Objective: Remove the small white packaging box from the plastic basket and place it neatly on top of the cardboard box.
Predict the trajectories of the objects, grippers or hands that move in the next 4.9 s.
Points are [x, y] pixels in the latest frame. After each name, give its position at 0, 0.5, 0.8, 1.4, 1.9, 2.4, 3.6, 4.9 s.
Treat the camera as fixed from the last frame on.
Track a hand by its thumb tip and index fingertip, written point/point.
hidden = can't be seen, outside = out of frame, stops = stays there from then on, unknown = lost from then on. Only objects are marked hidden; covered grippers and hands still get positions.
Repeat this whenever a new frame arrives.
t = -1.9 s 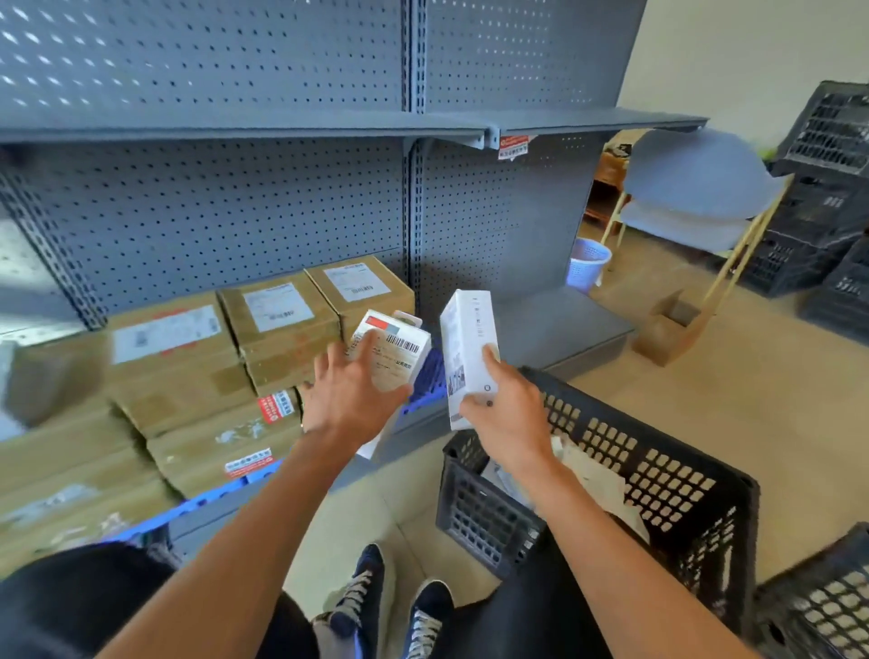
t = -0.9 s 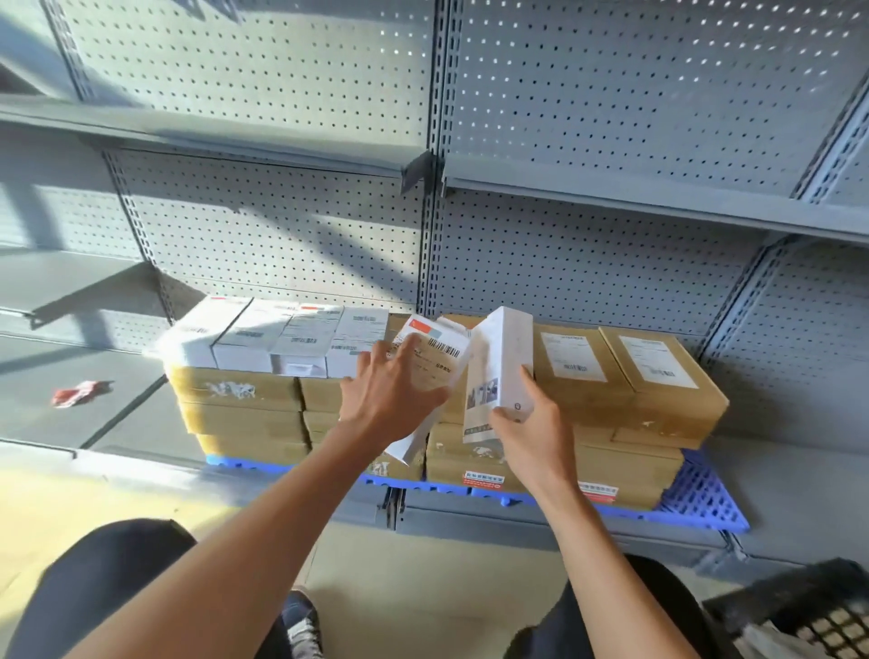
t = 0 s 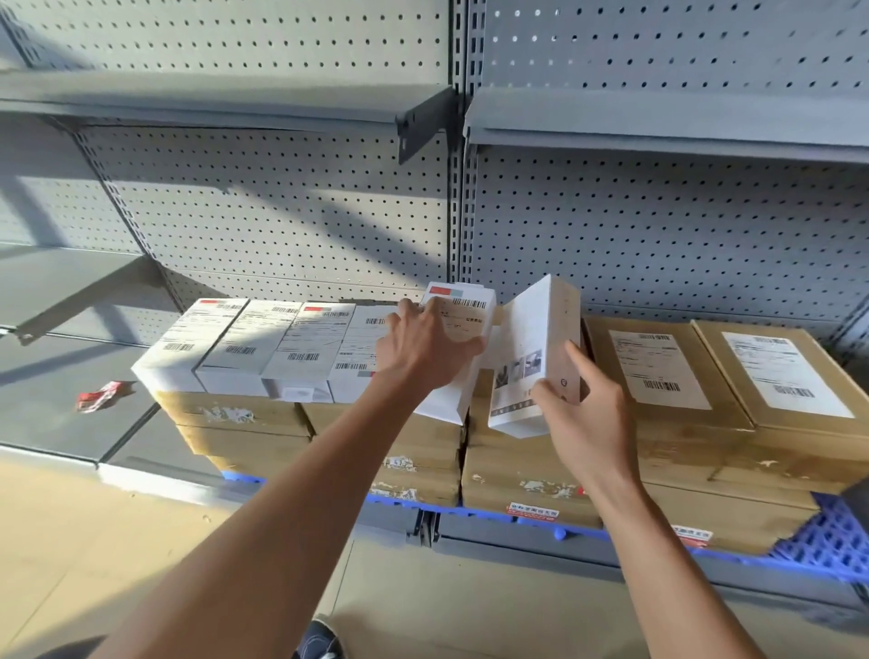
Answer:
white box with shipping label and hang tab: [455, 340] [457, 343] [454, 348] [445, 368] [437, 366] [436, 354] [428, 350] [428, 350]
white box with product photos and shipping label: [535, 356] [536, 357] [532, 356] [522, 356] [519, 355] [522, 355] [500, 317] [501, 342]
left hand: [488, 339]/[443, 305] [486, 337]/[438, 304] [483, 336]/[435, 307] [469, 347]/[433, 335] [475, 394]/[455, 368] [466, 390]/[453, 347] [498, 346]/[509, 337] [468, 342]/[483, 328]
right hand: [542, 387]/[572, 340] [547, 386]/[575, 339] [548, 385]/[572, 337] [543, 386]/[565, 339] [539, 380]/[558, 337] [543, 377]/[561, 338] [534, 369]/[531, 335] [532, 387]/[529, 352]

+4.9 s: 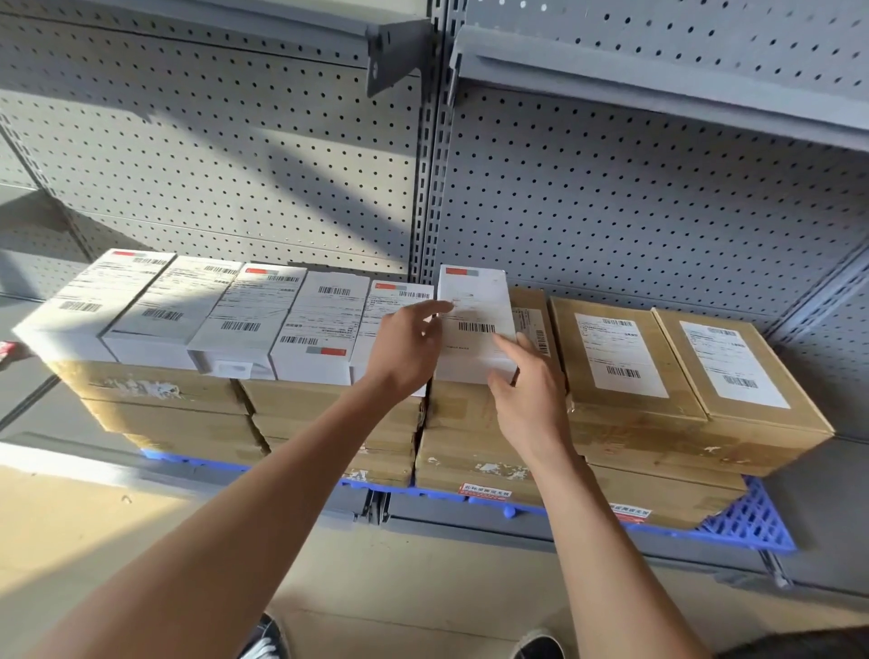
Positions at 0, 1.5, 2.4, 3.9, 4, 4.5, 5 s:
white box with product photos and shipping label: [474, 323] [541, 405] hidden hidden hidden hidden hidden
left hand: [433, 320]/[450, 305] [822, 625]/[785, 561] outside outside outside outside outside
right hand: [499, 371]/[497, 333] outside outside outside outside outside outside

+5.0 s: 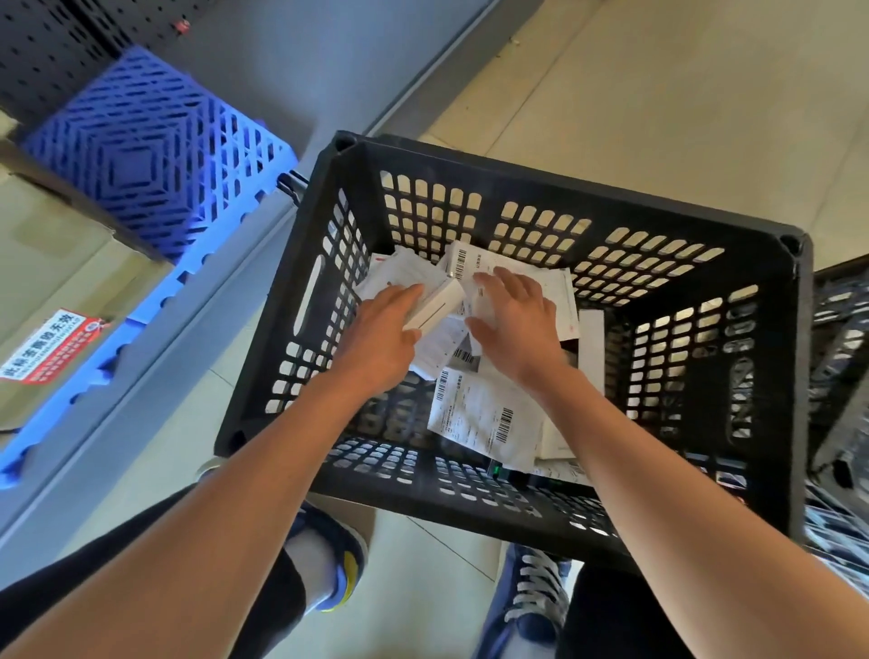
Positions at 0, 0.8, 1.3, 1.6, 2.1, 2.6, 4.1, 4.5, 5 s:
white box with red-striped shipping label: hidden [391, 302] [391, 302] [391, 302] [391, 302] [391, 302] [405, 302] [399, 294] [389, 273]
white box with product photos and phone picture: hidden [454, 287] [454, 287] [454, 287] [454, 287] [444, 319] [444, 313] [449, 315] [465, 316]
flat white box with faint gray print: [434, 306] [461, 348] [452, 356] [449, 350] [462, 371] [456, 412] stops
plain white box with small gray square: [532, 299] [579, 318] [583, 329] stops
left hand: [414, 328]/[416, 279] [421, 391]/[470, 360] [423, 372]/[457, 338] [412, 331]/[391, 295] [423, 341]/[414, 338] [413, 353]/[415, 335] [421, 358]/[404, 298] [424, 349]/[401, 289] [413, 341]/[392, 265]
right hand: [473, 317]/[480, 273] [538, 374]/[533, 346] [514, 356]/[503, 323] [481, 326]/[481, 289] [485, 347]/[482, 334] [458, 330]/[457, 303] [431, 331]/[476, 278] [428, 330]/[470, 278] [438, 304]/[491, 230]

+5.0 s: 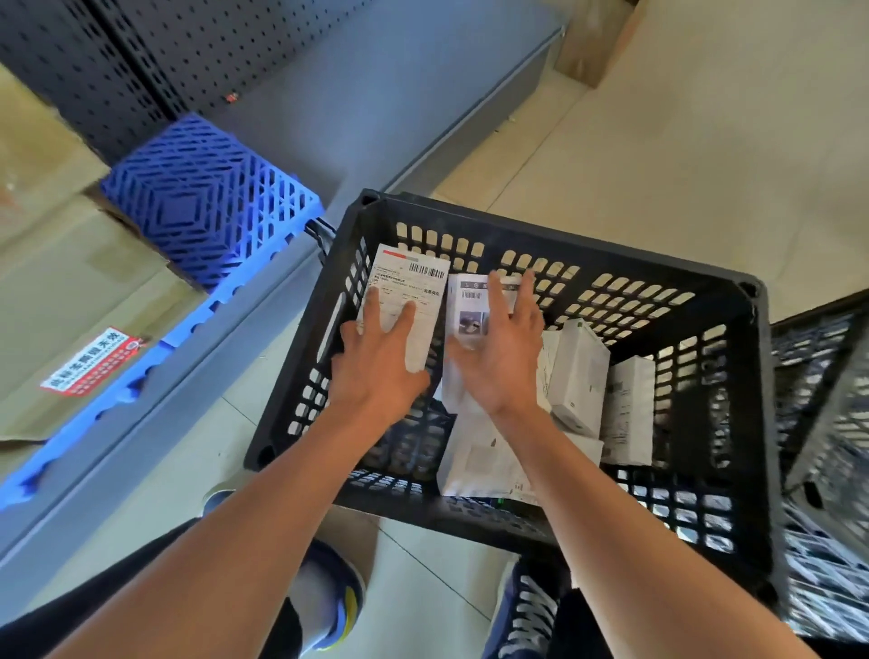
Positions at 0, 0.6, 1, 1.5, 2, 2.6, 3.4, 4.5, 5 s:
white box with red-striped shipping label: [405, 306] [354, 280] [294, 348] outside hidden hidden hidden hidden hidden
white box with product photos and phone picture: [478, 337] [552, 474] hidden hidden hidden hidden hidden hidden hidden
left hand: [423, 368]/[407, 299] [402, 374]/[364, 262] [378, 454]/[326, 306] [33, 494]/outside unknown
right hand: [447, 335]/[495, 271] [455, 326]/[534, 219] [444, 389]/[541, 248] [75, 291]/outside unknown

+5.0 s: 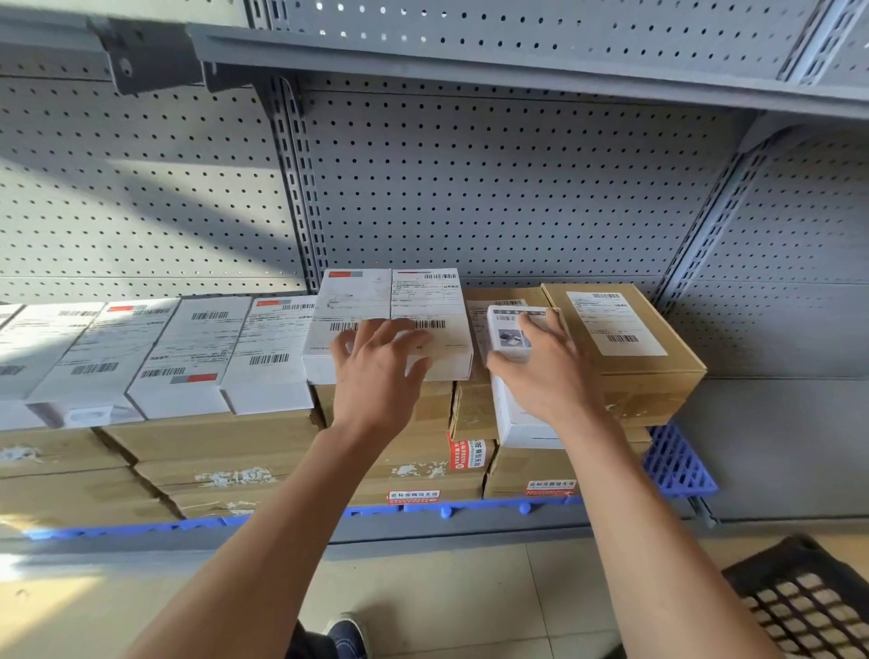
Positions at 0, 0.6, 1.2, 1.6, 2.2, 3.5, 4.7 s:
white box with product photos and phone picture: [525, 376] [551, 366] [615, 374] [614, 376] [611, 356] [580, 323] [561, 329]
left hand: [427, 356]/[425, 335] [485, 359]/[491, 335] [616, 373]/[641, 381] [637, 402]/[616, 369] [597, 391]/[609, 360] [589, 355]/[525, 300] [539, 340]/[545, 333]
right hand: [492, 353]/[523, 312] [530, 341]/[562, 293] [656, 358]/[645, 320] [647, 387]/[662, 347] [657, 383]/[697, 334] [634, 373]/[649, 364] [556, 378]/[592, 337]

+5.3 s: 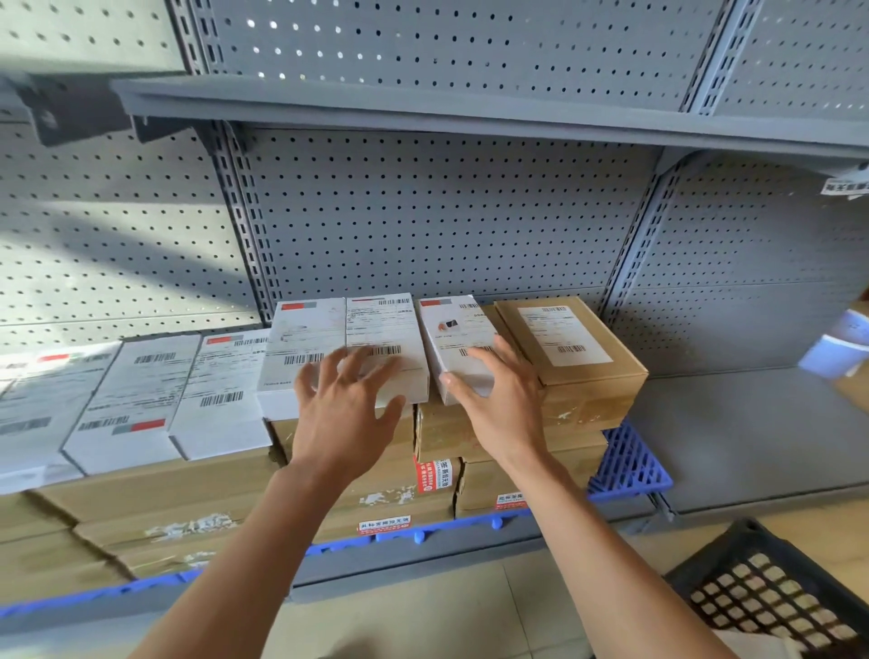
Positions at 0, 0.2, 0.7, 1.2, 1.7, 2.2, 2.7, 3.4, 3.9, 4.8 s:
left hand: [403, 392]/[396, 353] [401, 391]/[397, 352] [407, 396]/[398, 356] [444, 404]/[438, 372] [602, 515]/[593, 469] outside/[839, 632] outside outside outside outside
right hand: [446, 375]/[466, 350] [441, 373]/[453, 352] [452, 390]/[453, 347] [533, 394]/[525, 367] [667, 531]/[649, 496] outside outside outside outside outside

